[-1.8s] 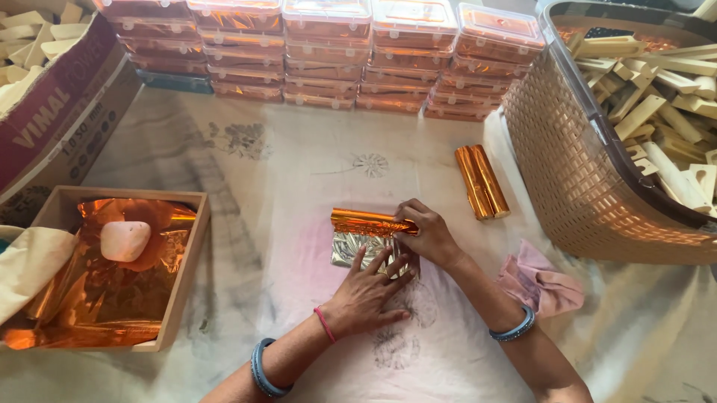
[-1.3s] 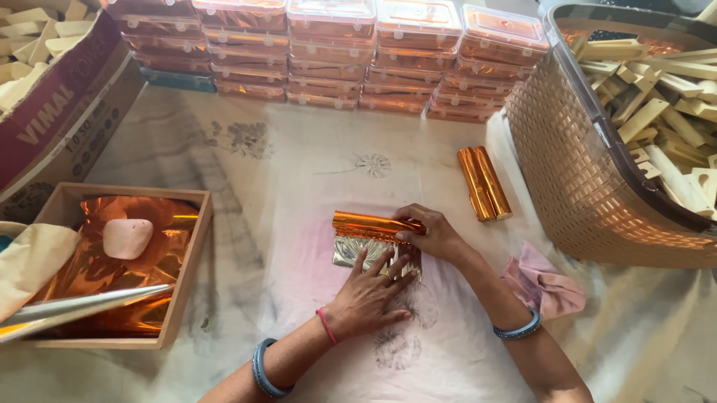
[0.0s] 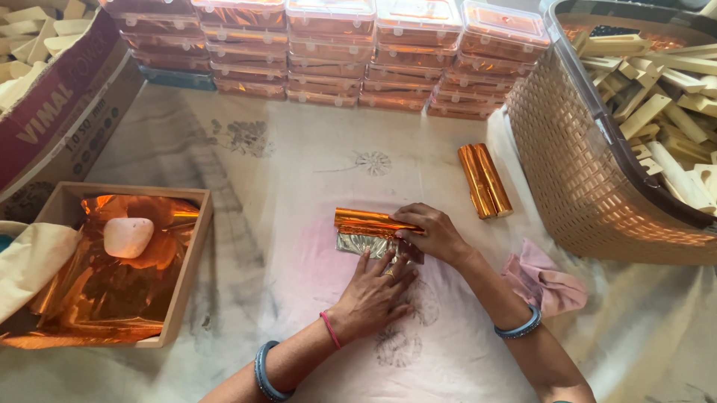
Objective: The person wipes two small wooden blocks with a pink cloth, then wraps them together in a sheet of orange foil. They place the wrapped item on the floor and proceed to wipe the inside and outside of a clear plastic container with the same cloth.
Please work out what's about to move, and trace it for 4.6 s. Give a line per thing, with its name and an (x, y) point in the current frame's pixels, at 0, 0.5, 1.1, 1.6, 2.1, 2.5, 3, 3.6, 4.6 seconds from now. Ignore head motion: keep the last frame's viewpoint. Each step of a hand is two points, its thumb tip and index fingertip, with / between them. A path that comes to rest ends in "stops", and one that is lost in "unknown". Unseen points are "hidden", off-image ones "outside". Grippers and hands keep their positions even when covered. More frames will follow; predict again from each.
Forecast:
orange foil-wrapped block bundle: (379, 225) (378, 230) (376, 233) (380, 239) (377, 242) (372, 244) (380, 243) (447, 189) (464, 173)
left hand: (411, 308)/(412, 271) (412, 308)/(414, 271) (392, 274)/(393, 260) (361, 238)/(361, 225) (356, 250)/(358, 227) (352, 254)/(353, 234) (357, 253)/(346, 197) (361, 256)/(351, 205) (382, 228)/(372, 217)
right hand: (400, 234)/(392, 215) (400, 239)/(394, 225) (399, 242)/(395, 227) (401, 244)/(398, 232) (404, 249)/(393, 232) (408, 255)/(395, 241) (405, 261)/(396, 239) (451, 206)/(459, 192) (466, 197)/(470, 191)

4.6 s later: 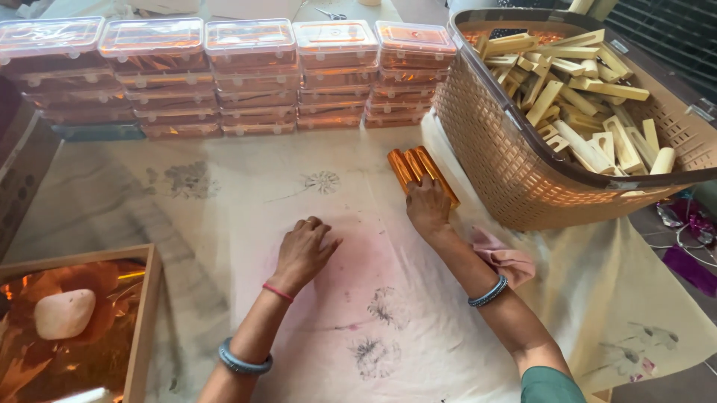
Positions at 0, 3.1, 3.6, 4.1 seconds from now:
right hand: (411, 195)/(413, 189) (361, 249)/(354, 228) (362, 248)/(353, 230) (375, 249)/(365, 226)

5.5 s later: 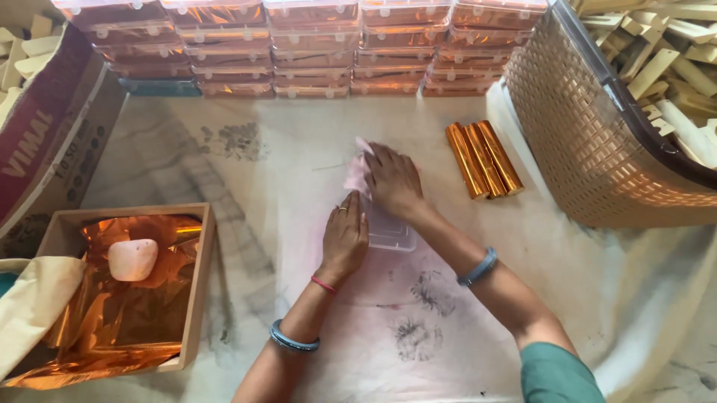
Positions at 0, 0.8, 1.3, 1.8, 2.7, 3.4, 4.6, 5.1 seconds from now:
pink cloth: (358, 170) (405, 171) (423, 190) (395, 229) (351, 211) (356, 198) (380, 173) (362, 238)
clear plastic hinged container: (388, 219) (393, 214) (402, 222) (393, 203) (360, 179) (354, 187) (348, 192) (355, 193)
left hand: (364, 217)/(355, 192) (360, 205)/(351, 182) (421, 271)/(399, 205) (394, 242)/(378, 195) (338, 199)/(343, 182) (334, 197)/(345, 183) (312, 197)/(312, 195) (314, 200)/(312, 197)
right hand: (365, 173)/(364, 150) (415, 166)/(415, 161) (434, 190)/(435, 176) (410, 241)/(405, 211) (365, 223)/(359, 197) (361, 203)/(360, 171) (383, 190)/(397, 169) (372, 244)/(364, 228)

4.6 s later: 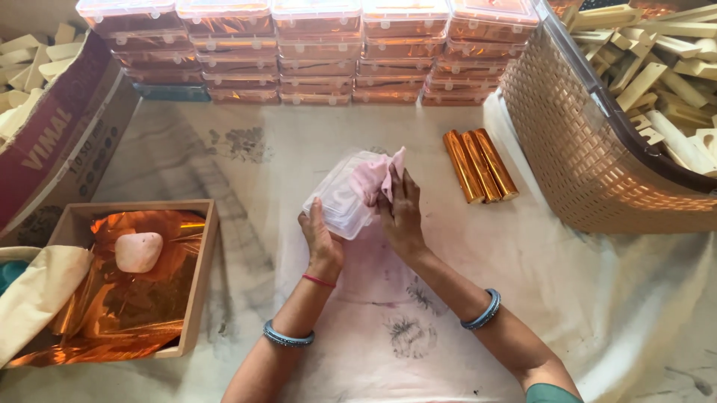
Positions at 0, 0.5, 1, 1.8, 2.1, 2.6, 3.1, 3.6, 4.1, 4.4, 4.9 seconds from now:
pink cloth: (378, 176) (359, 236) (426, 181) (378, 207) (433, 195) (441, 197) (370, 184) (378, 211) (417, 191) (402, 182) (390, 199)
clear plastic hinged container: (348, 195) (355, 196) (375, 196) (372, 188) (381, 187) (386, 204) (392, 200) (394, 198) (399, 215) (385, 228) (360, 207)
left hand: (314, 198)/(314, 197) (315, 201)/(314, 199) (347, 201)/(335, 189) (344, 200)/(337, 184) (339, 204)/(352, 192) (341, 194)/(345, 189) (348, 203)/(348, 193) (356, 204)/(354, 195) (371, 206)/(373, 199) (370, 206)/(385, 189) (357, 199)/(325, 171)
right hand: (381, 193)/(394, 172) (369, 243)/(361, 227) (421, 187)/(417, 175) (372, 238)/(353, 210) (427, 215)/(421, 196) (439, 179)/(435, 175) (371, 199)/(367, 180) (380, 220)/(375, 209) (423, 186)/(416, 173) (408, 196)/(397, 183) (377, 237)/(384, 195)

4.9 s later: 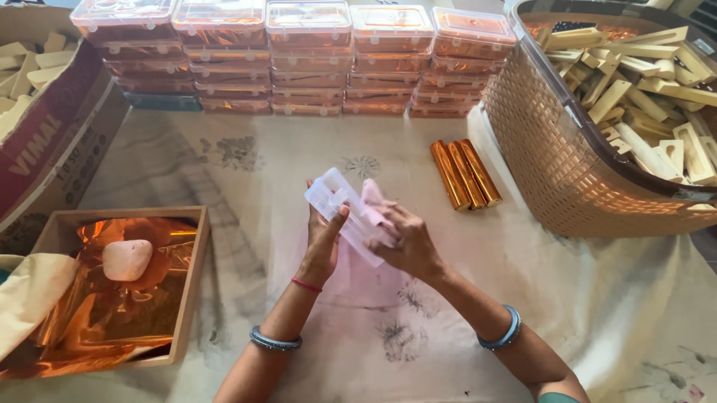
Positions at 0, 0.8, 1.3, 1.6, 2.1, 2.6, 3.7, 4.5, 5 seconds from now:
pink cloth: (376, 208) (421, 187) (366, 189) (380, 166) (381, 186) (372, 171) (378, 197) (391, 190) (369, 176)
clear plastic hinged container: (347, 216) (367, 236) (377, 233) (376, 220) (355, 204) (364, 218) (364, 215) (360, 189) (361, 170)
left hand: (345, 208)/(312, 181) (329, 202)/(342, 198) (336, 201)/(340, 182) (327, 196)/(345, 178) (318, 196)/(331, 173) (319, 197)/(338, 179) (320, 196)/(336, 179) (333, 193)/(348, 190) (335, 185)/(340, 181)
right hand: (364, 245)/(371, 204) (406, 184)/(410, 176) (358, 208)/(353, 183) (355, 195)/(350, 175) (369, 200)/(372, 187) (359, 183)/(361, 164) (374, 205)/(372, 196) (370, 216)/(378, 185) (370, 191)/(362, 184)

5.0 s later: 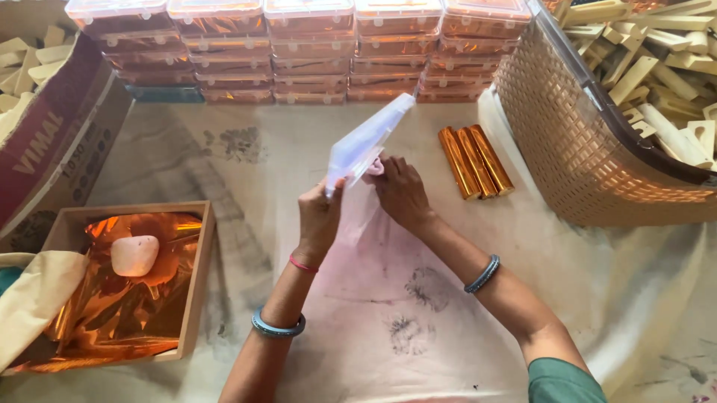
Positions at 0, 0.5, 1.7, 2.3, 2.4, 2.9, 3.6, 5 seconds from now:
pink cloth: (375, 168) (345, 215) hidden (371, 238) (373, 250) (341, 221) (346, 231) (380, 199)
clear plastic hinged container: (365, 162) (356, 171) (393, 195) (395, 194) (396, 198) (359, 179) (361, 175) (311, 175)
left hand: (339, 178)/(344, 173) (334, 186)/(337, 181) (356, 210)/(368, 184) (365, 216)/(368, 186) (365, 217)/(365, 188) (325, 193)/(336, 177) (335, 183)/(346, 184) (276, 192)/(297, 180)
right hand: (376, 184)/(367, 176) (347, 221)/(346, 206) (396, 196)/(393, 187) (371, 248)/(369, 243) (371, 253)/(365, 251) (363, 236)/(360, 222) (355, 244)/(347, 239) (365, 223)/(367, 206)

